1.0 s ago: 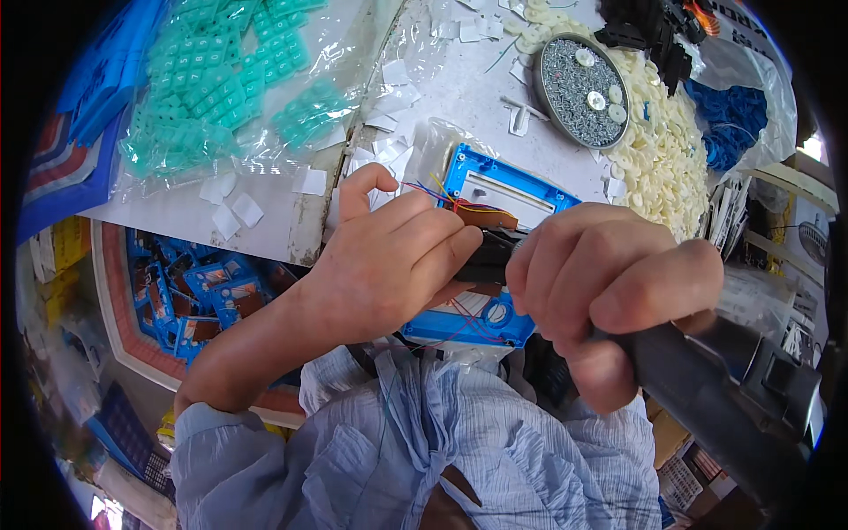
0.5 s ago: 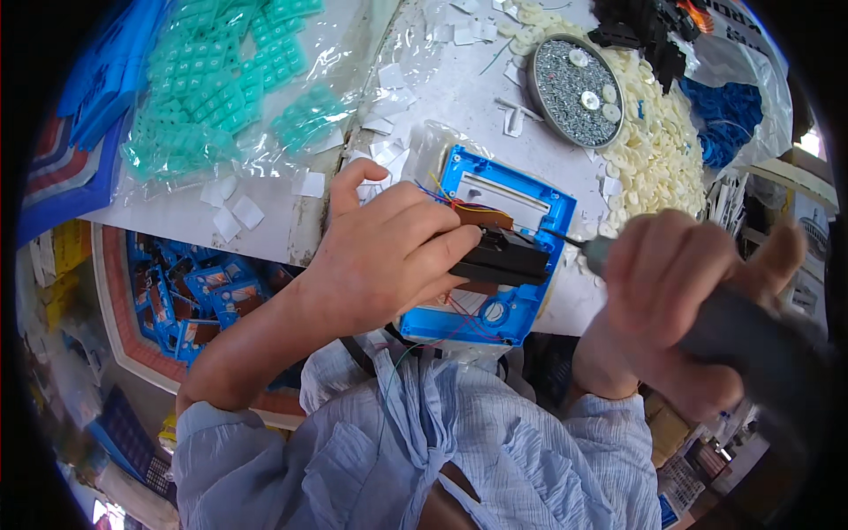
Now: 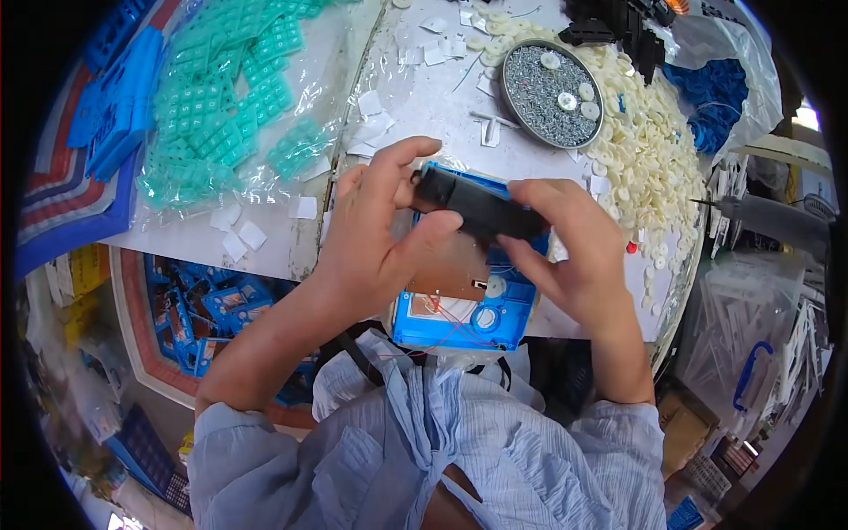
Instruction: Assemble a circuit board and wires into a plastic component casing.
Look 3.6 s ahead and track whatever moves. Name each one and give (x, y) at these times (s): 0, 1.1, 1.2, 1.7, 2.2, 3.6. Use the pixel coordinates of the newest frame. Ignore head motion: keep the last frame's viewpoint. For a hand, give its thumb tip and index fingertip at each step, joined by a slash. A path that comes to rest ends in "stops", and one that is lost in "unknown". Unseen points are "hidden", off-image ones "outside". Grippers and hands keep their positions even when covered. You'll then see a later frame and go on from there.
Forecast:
dark gray electric screwdriver: (779, 223) (779, 223) (779, 223) (755, 211) (748, 228) (704, 225)
black plastic module: (477, 205) (489, 210) (493, 208) (493, 208) (493, 208) (511, 212)
left hand: (451, 228)/(440, 174) (446, 247)/(472, 203) (452, 228)/(468, 193) (557, 110)/(554, 109) (554, 142)/(543, 131) (489, 235)/(504, 201)
right hand: (513, 237)/(506, 193) (525, 238)/(518, 193) (553, 221)/(547, 173) (747, 222)/(718, 91) (729, 251)/(757, 128) (580, 179)/(621, 175)

